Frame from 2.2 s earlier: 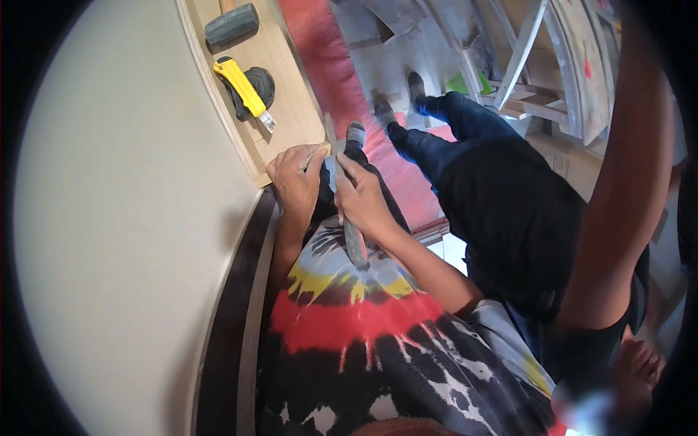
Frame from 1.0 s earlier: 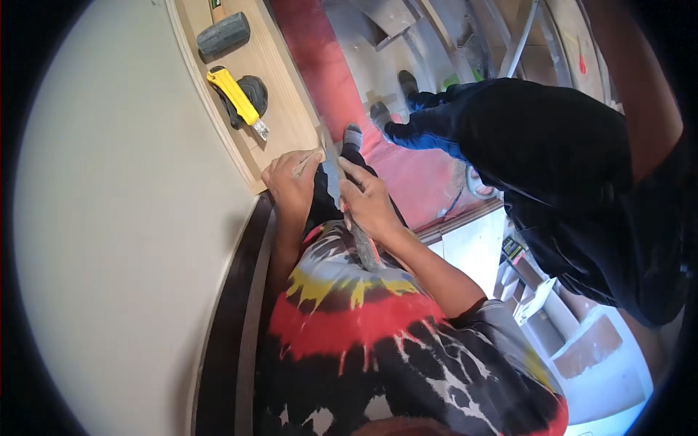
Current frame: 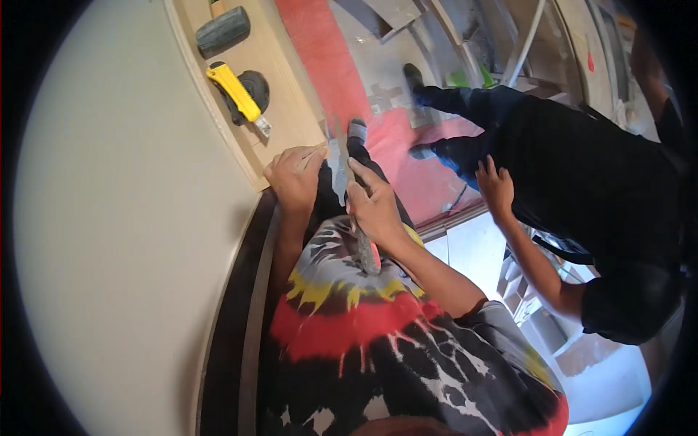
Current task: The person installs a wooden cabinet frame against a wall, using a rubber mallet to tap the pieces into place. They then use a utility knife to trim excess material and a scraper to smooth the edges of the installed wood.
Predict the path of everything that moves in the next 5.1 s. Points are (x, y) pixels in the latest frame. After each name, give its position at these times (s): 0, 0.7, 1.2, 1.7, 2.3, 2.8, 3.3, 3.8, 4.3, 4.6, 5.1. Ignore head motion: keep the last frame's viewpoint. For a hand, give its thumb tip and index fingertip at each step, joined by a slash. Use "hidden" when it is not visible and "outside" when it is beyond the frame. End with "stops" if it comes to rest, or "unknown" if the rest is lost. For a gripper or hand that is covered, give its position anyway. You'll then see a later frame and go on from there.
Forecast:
metal file with red and grey handle: (353, 198) (341, 188) (339, 188) (331, 189) (336, 193) (334, 181) (332, 176) (330, 185) (333, 194) (336, 195) (336, 182)
right hand: (346, 188)/(344, 168) (336, 177)/(335, 156) (336, 181)/(334, 163) (330, 179)/(327, 161) (335, 182)/(332, 161) (330, 179)/(327, 163) (332, 176)/(330, 157) (330, 179)/(326, 162) (333, 184)/(330, 164) (334, 187)/(331, 168) (332, 179)/(329, 159)

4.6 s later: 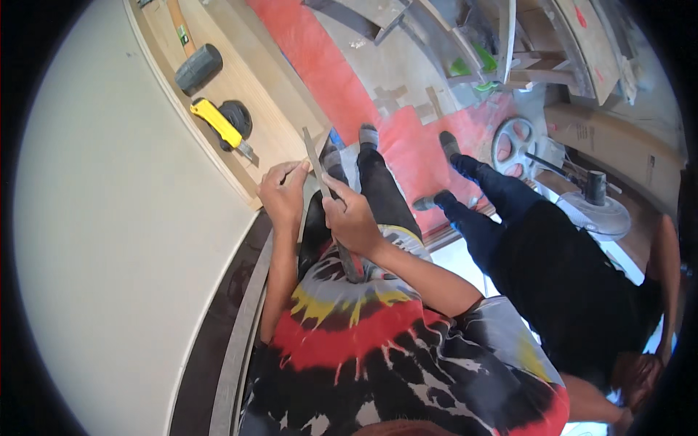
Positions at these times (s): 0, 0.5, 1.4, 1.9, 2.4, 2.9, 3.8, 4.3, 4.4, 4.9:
metal file with red and grey handle: (330, 204) (329, 192) (352, 184) (385, 200) (307, 166) (334, 167) (336, 209) (335, 200) (340, 210) (340, 214)
left hand: (305, 168)/(298, 166) (304, 165)/(297, 164) (300, 162)/(294, 161) (310, 151)/(302, 143) (285, 186)/(271, 168) (291, 199)/(278, 183) (307, 167)/(304, 162) stops
right hand: (327, 197)/(323, 178) (323, 189)/(320, 169) (347, 184)/(349, 159) (382, 209)/(383, 188) (302, 168)/(310, 152) (318, 163)/(320, 158) (324, 195)/(325, 174) (320, 184)/(323, 167) (325, 191)/(328, 173) (328, 195)/(330, 175)

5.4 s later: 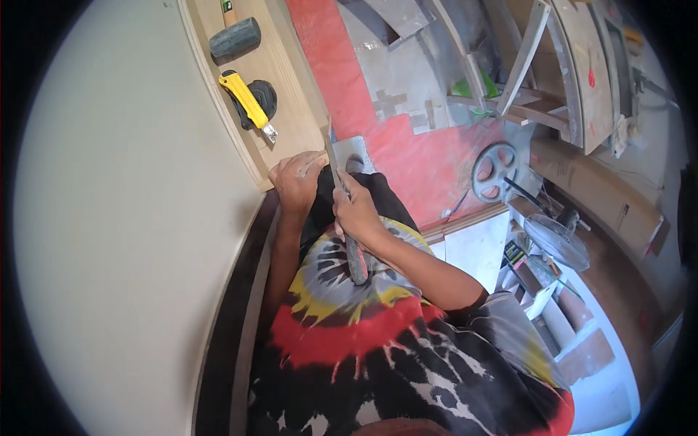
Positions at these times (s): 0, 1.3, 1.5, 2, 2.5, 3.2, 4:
metal file with red and grey handle: (344, 205) (346, 202) (340, 193) (337, 203) (343, 191) (369, 174) (407, 191)
left hand: (321, 162)/(317, 155) (316, 160)/(311, 154) (317, 162)/(311, 156) (314, 159)/(309, 152) (310, 160)/(304, 153) (304, 161)/(286, 148) (308, 162)/(293, 160)
right hand: (335, 189)/(336, 170) (335, 185)/(335, 164) (330, 179)/(331, 160) (328, 182)/(330, 159) (329, 172)/(328, 150) (355, 156)/(358, 140) (397, 190)/(394, 191)

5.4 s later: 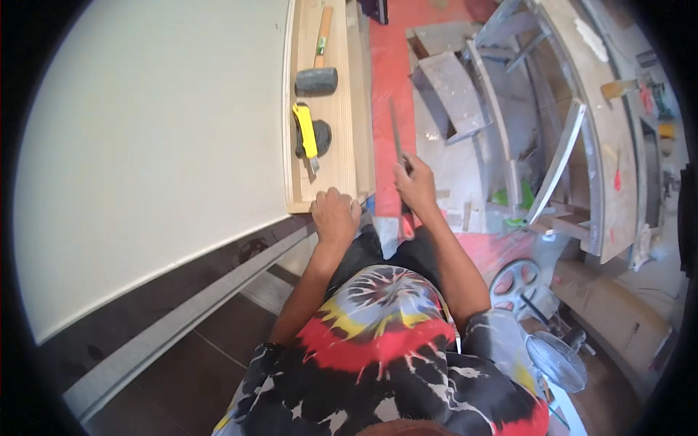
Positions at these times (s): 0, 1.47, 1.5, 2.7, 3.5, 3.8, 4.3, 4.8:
metal file with red and grey handle: (401, 169) (299, 45) stops
yellow utility knife: (306, 135) (306, 135) (306, 135) (318, 165) stops
left hand: (355, 204)/(347, 203) (358, 226)/(359, 221) (360, 224)/(360, 222) (366, 181)/(370, 199) (337, 176)/(351, 203) (328, 149)/(335, 166) (329, 149)/(331, 154) (329, 147)/(332, 151)
right hand: (398, 166)/(400, 155) (323, 122)/(307, 126) (323, 126)/(304, 131) (335, 200)/(330, 192) (332, 195)/(322, 190) (334, 199)/(325, 193) (335, 194)/(323, 187) (336, 194)/(326, 187)

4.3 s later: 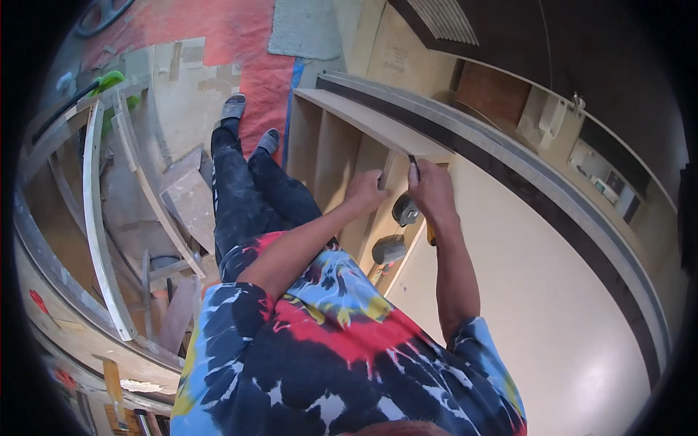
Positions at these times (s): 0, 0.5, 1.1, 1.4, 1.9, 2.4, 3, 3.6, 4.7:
yellow utility knife: (424, 201) (426, 201) (427, 201) (424, 199) (425, 204) (420, 202) (418, 204) (382, 219) (367, 262)
left hand: (389, 194)/(382, 182) (390, 196)/(381, 186) (389, 196)/(380, 186) (389, 196)/(381, 185) (389, 196)/(382, 186) (387, 196)/(381, 185) (387, 197)/(379, 188) (386, 165)/(380, 149) (387, 68)/(351, 77)
right hand: (412, 165)/(417, 172) (415, 169)/(420, 176) (415, 164)/(420, 171) (413, 164)/(418, 171) (414, 167)/(418, 176) (410, 166)/(414, 175) (407, 172)/(409, 179) (381, 201)/(380, 198) (353, 291)/(347, 293)

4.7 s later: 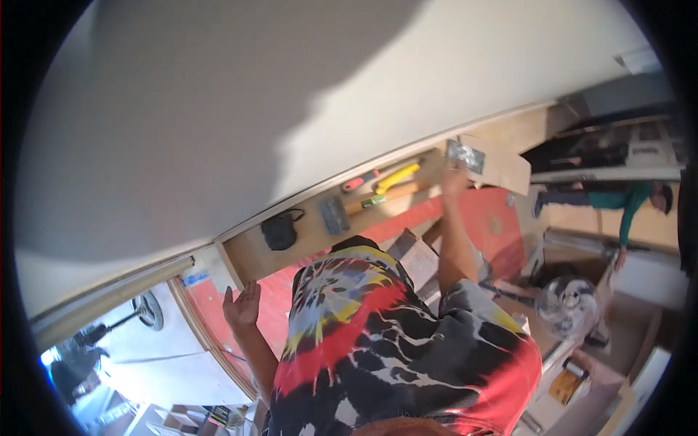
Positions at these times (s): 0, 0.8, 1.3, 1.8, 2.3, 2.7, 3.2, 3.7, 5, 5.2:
worn grey sandpaper piece: (466, 156) (420, 233) (275, 305) (244, 287) (242, 286) (245, 291) (253, 289) (246, 290) (253, 286) (253, 284)
left hand: (230, 282)/(251, 279) (225, 282)/(229, 275) (259, 261)/(259, 254) (269, 268)/(265, 261) (271, 260)/(263, 255) stops
right hand: (455, 157)/(461, 159) (433, 249)/(433, 237) (269, 315)/(279, 297) (235, 286)/(263, 284) (233, 286)/(261, 283) (231, 292)/(257, 283) (233, 293)/(259, 280) (234, 293)/(259, 279) (231, 286)/(256, 277) (234, 284)/(259, 278)

